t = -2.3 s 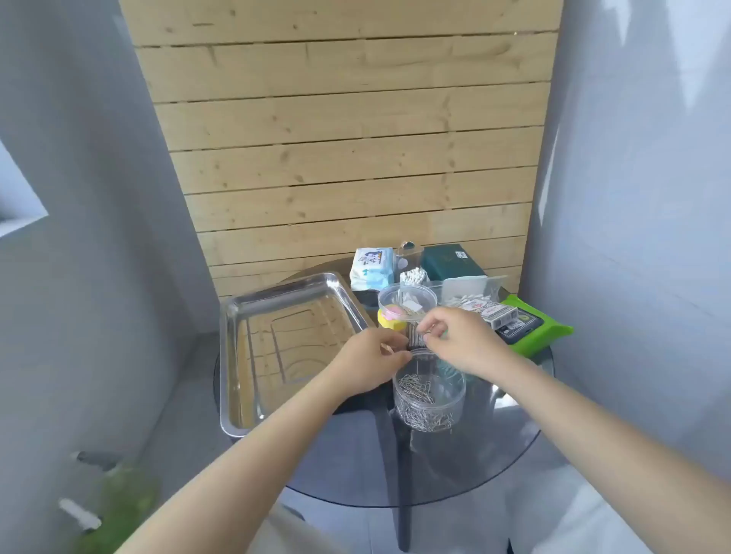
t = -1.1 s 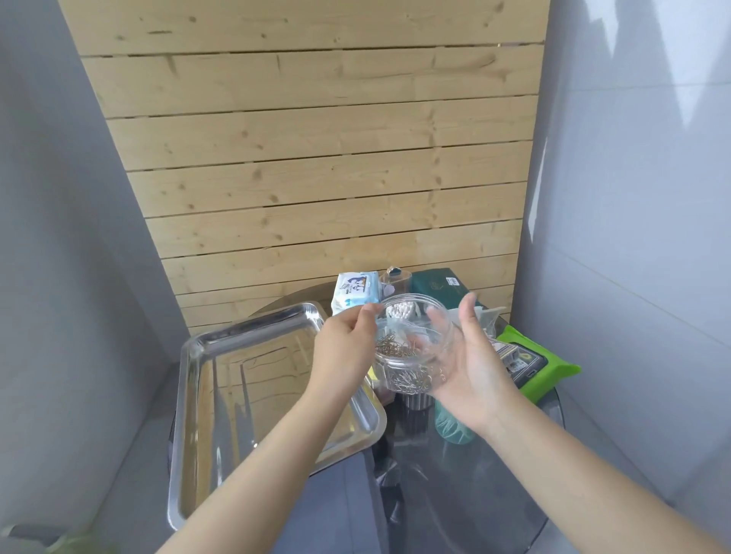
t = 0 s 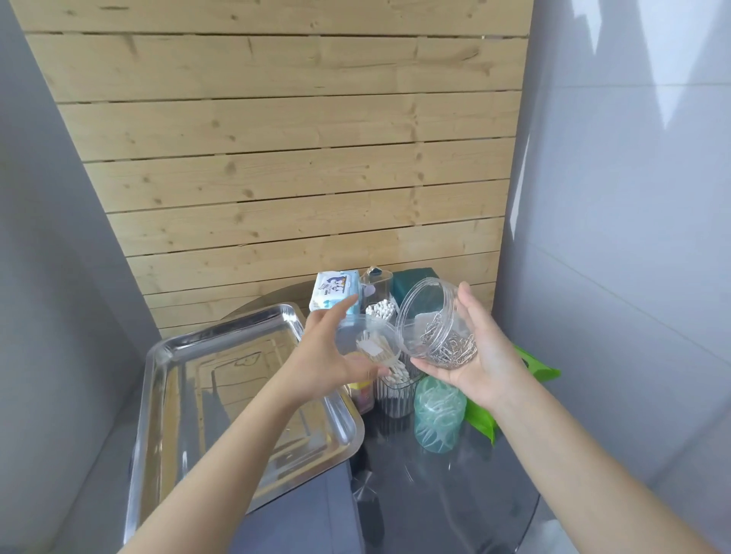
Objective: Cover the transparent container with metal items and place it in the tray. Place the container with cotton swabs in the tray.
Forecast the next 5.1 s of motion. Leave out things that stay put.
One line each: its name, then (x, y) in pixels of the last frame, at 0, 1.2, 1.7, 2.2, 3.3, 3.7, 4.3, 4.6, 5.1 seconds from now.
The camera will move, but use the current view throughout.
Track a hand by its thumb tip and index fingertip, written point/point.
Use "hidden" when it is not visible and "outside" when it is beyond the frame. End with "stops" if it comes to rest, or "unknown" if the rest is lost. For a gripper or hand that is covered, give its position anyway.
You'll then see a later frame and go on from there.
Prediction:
clear round jar of paper clips: (437, 326) (373, 354) (381, 355) (366, 351) (255, 377) (209, 371) (194, 369) stops
round clear lid with sticker: (368, 342) (344, 330) (351, 337) (336, 327) (244, 348) (200, 346) (193, 344) stops
pink tube with yellow flower cap: (362, 395) (362, 395) (362, 395) (362, 395) (362, 395) (362, 395) (362, 395) (350, 373) (304, 323)
left hand: (388, 373)/(356, 292) (376, 352)/(344, 278) (386, 376)/(359, 287) (364, 348)/(346, 275) (271, 361)/(251, 307) (228, 356)/(206, 319) (248, 342)/(258, 334) (367, 396)/(359, 352) (318, 325)/(304, 288)
right hand: (453, 279)/(436, 289) (377, 305)/(344, 305) (386, 299)/(334, 323) (368, 309)/(337, 320) (280, 339)/(269, 354) (241, 335)/(218, 353) (287, 347)/(273, 343) (368, 359)/(354, 336) (377, 361)/(376, 344)

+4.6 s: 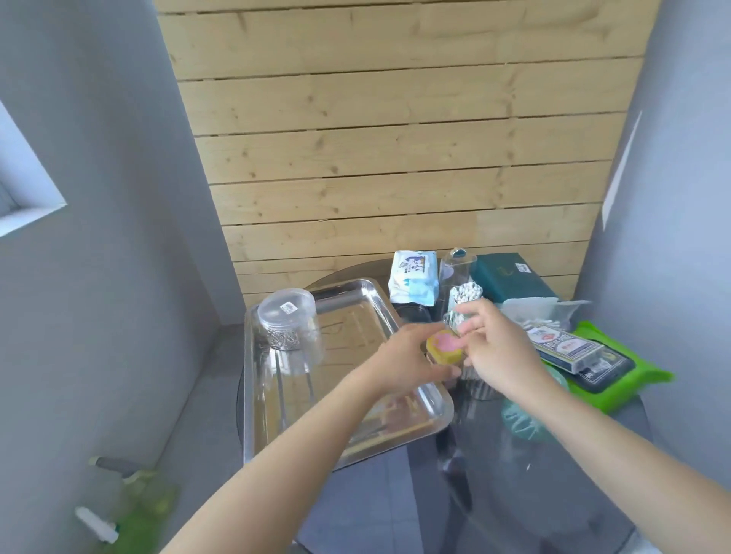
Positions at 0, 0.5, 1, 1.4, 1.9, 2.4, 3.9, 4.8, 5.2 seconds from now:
pink tube with yellow flower cap: (445, 350) (402, 296) (351, 295) (344, 293) (334, 290) stops
clear rounded-square lid: hidden (419, 328) (419, 328) (419, 328) (428, 331) (437, 305) (455, 325) (454, 332) (479, 350)
translucent green container: (528, 414) (528, 414) (528, 414) (528, 414) (528, 414) (528, 414) (528, 414) (528, 414) (550, 408)
left hand: (463, 373)/(451, 330) (413, 300)/(399, 262) (346, 298)/(346, 281) (357, 292)/(357, 262) (438, 344)/(425, 341) (445, 290)/(444, 297) (436, 312)/(440, 320) (450, 315)/(441, 298) (454, 381)/(487, 323)
right hand: (466, 338)/(450, 313) (472, 340)/(469, 325) (459, 341)/(461, 312) (452, 345)/(466, 316) (456, 354)/(475, 310) (449, 356)/(483, 299) (441, 343)/(464, 304) (447, 347)/(458, 305) (521, 411)/(509, 357)

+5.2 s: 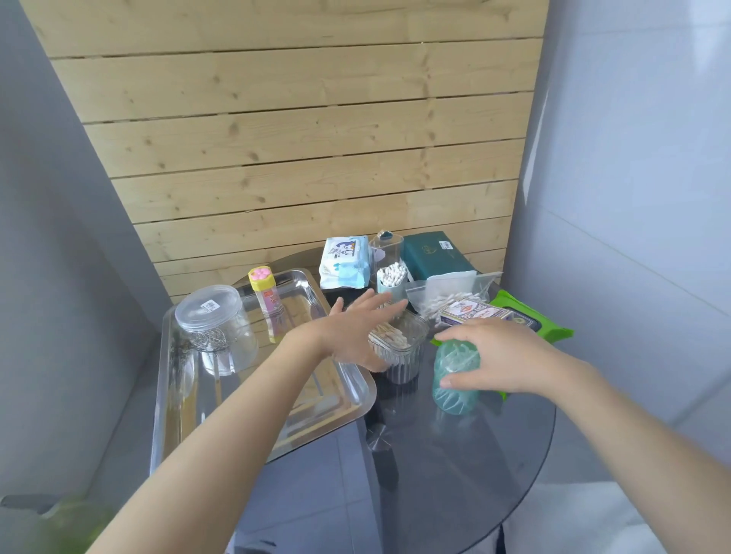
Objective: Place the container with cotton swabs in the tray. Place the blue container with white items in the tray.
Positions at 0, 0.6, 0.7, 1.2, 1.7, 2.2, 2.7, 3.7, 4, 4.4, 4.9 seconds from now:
ribbed clear container of wooden cotton swabs: (400, 348) (318, 305) (289, 315) (289, 332) (296, 305) (289, 299) (287, 298) stops
clear rounded-square lid: (400, 329) (332, 271) (300, 286) (292, 289) (285, 270) (281, 264) stops
translucent green container: (456, 376) (430, 358) (416, 353) (375, 337) (376, 338) (374, 333) (366, 312) (214, 344) (213, 346) stops
left hand: (378, 362)/(407, 301) (345, 288)/(326, 241) (309, 304)/(299, 263) (297, 301)/(281, 288) (296, 279)/(293, 270) (308, 271)/(292, 257) (299, 268)/(298, 266) (182, 365)/(192, 326) (180, 348)/(186, 319) (271, 323)/(269, 302) (385, 293)/(369, 266)
right hand: (434, 382)/(426, 332) (411, 360)/(426, 319) (398, 356)/(412, 318) (352, 341)/(362, 303) (354, 338)/(361, 300) (352, 336)/(362, 294) (344, 314)/(355, 267) (200, 356)/(216, 301) (215, 353)/(226, 307) (334, 335)/(329, 311) (400, 296)/(391, 288)

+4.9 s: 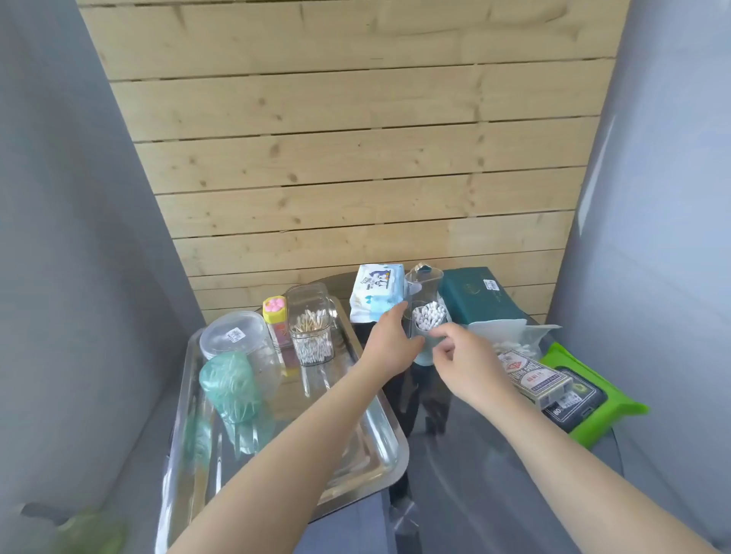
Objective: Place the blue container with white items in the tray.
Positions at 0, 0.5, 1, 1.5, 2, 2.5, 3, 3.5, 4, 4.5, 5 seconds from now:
light blue holder of white swabs: (428, 329) (432, 302) (480, 302) (468, 304) (422, 334) (416, 337) (397, 341) (350, 357) (299, 373) (274, 359) (280, 348)
clear cover with silver knob: (424, 284) (424, 289) (424, 293) (398, 272) (350, 309) (356, 314) (380, 331) (342, 342) (295, 362) (270, 349) (276, 337)
left hand: (422, 337)/(405, 303) (430, 312)/(432, 276) (433, 278)/(427, 256) (389, 239)/(367, 246) (334, 292)/(339, 303) (341, 295)/(335, 279) (382, 324)/(366, 301) (340, 344)/(345, 322) (294, 362)/(266, 351) (275, 377)/(288, 382) (278, 358)/(297, 356)
right hand: (438, 346)/(429, 333) (453, 296)/(450, 294) (496, 291)/(499, 298) (486, 293)/(490, 299) (434, 323)/(438, 314) (427, 323)/(433, 313) (426, 321)/(405, 318) (364, 344)/(348, 361) (321, 352)/(297, 374) (306, 343)/(277, 361) (318, 330)/(300, 350)

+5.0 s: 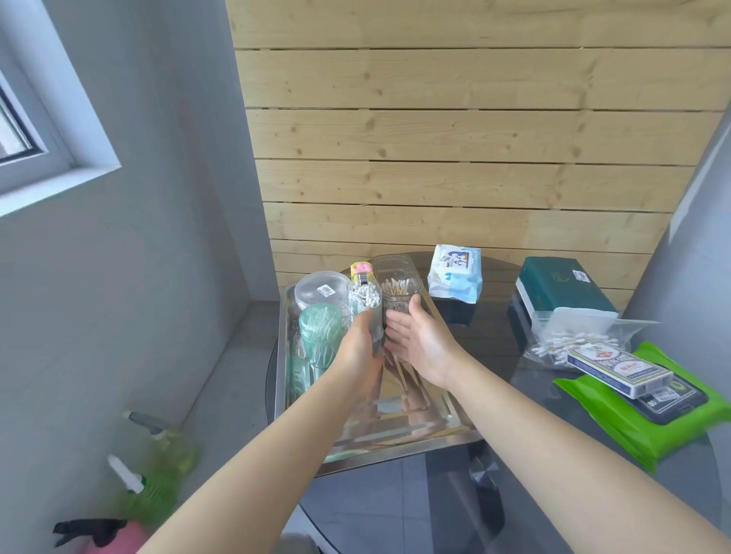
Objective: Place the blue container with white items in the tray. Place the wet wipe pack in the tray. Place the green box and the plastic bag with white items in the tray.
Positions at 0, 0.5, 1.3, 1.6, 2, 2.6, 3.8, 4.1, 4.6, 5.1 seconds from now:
translucent green container: (321, 332) (321, 332) (321, 332) (321, 332) (321, 332) (321, 332) (335, 320) (334, 319) (325, 326) (325, 326)
blue and white wet wipe pack: (456, 273) (456, 273) (465, 274) (474, 264) (416, 332) (419, 368) (415, 364) (415, 365) (422, 370) (433, 371)
left hand: (376, 312)/(387, 316) (400, 311)/(403, 311) (455, 263)/(440, 267) (467, 249)/(452, 239) (408, 302)/(374, 288) (415, 356)/(388, 340) (338, 338)/(332, 296) (343, 335)/(327, 291) (385, 323)/(369, 287) (503, 299)/(504, 295)
right hand: (411, 293)/(385, 312) (466, 308)/(442, 320) (483, 265)/(475, 279) (486, 267)/(479, 269) (435, 334)/(435, 311) (436, 364)/(427, 360) (396, 379)/(397, 339) (396, 379)/(398, 338) (414, 365)/(413, 332) (567, 300)/(554, 285)

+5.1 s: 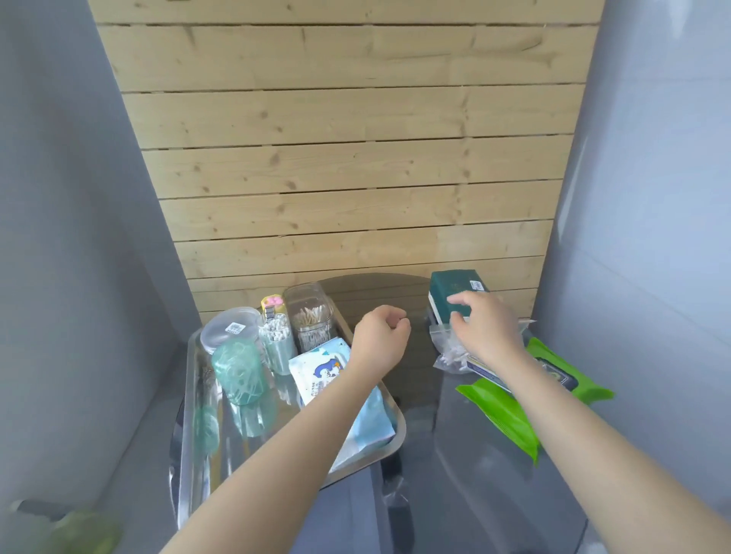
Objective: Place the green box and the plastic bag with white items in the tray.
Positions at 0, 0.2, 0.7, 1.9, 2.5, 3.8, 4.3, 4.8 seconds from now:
dark green tissue box: (455, 292) (455, 292) (455, 296) (265, 381) (255, 438) (225, 449) stops
clear plastic bag of white swabs: (453, 348) (453, 348) (453, 348) (368, 368) (324, 391) (272, 441) (279, 465) (279, 465)
playing card box: (485, 371) (485, 371) (485, 371) (485, 371) (485, 371) (485, 371) (485, 371) (465, 362)
left hand: (401, 318)/(405, 313) (433, 307)/(436, 318) (461, 288)/(455, 301) (263, 358)/(272, 360) (242, 423)/(242, 419) (272, 393)/(292, 378) (315, 384)/(320, 358) (419, 364)/(420, 358)
right hand: (458, 311)/(448, 298) (479, 303)/(482, 293) (472, 289)/(472, 291) (379, 321)/(382, 336) (345, 330)/(348, 347) (312, 386)/(301, 391) (348, 371)/(335, 364) (456, 364)/(457, 338)

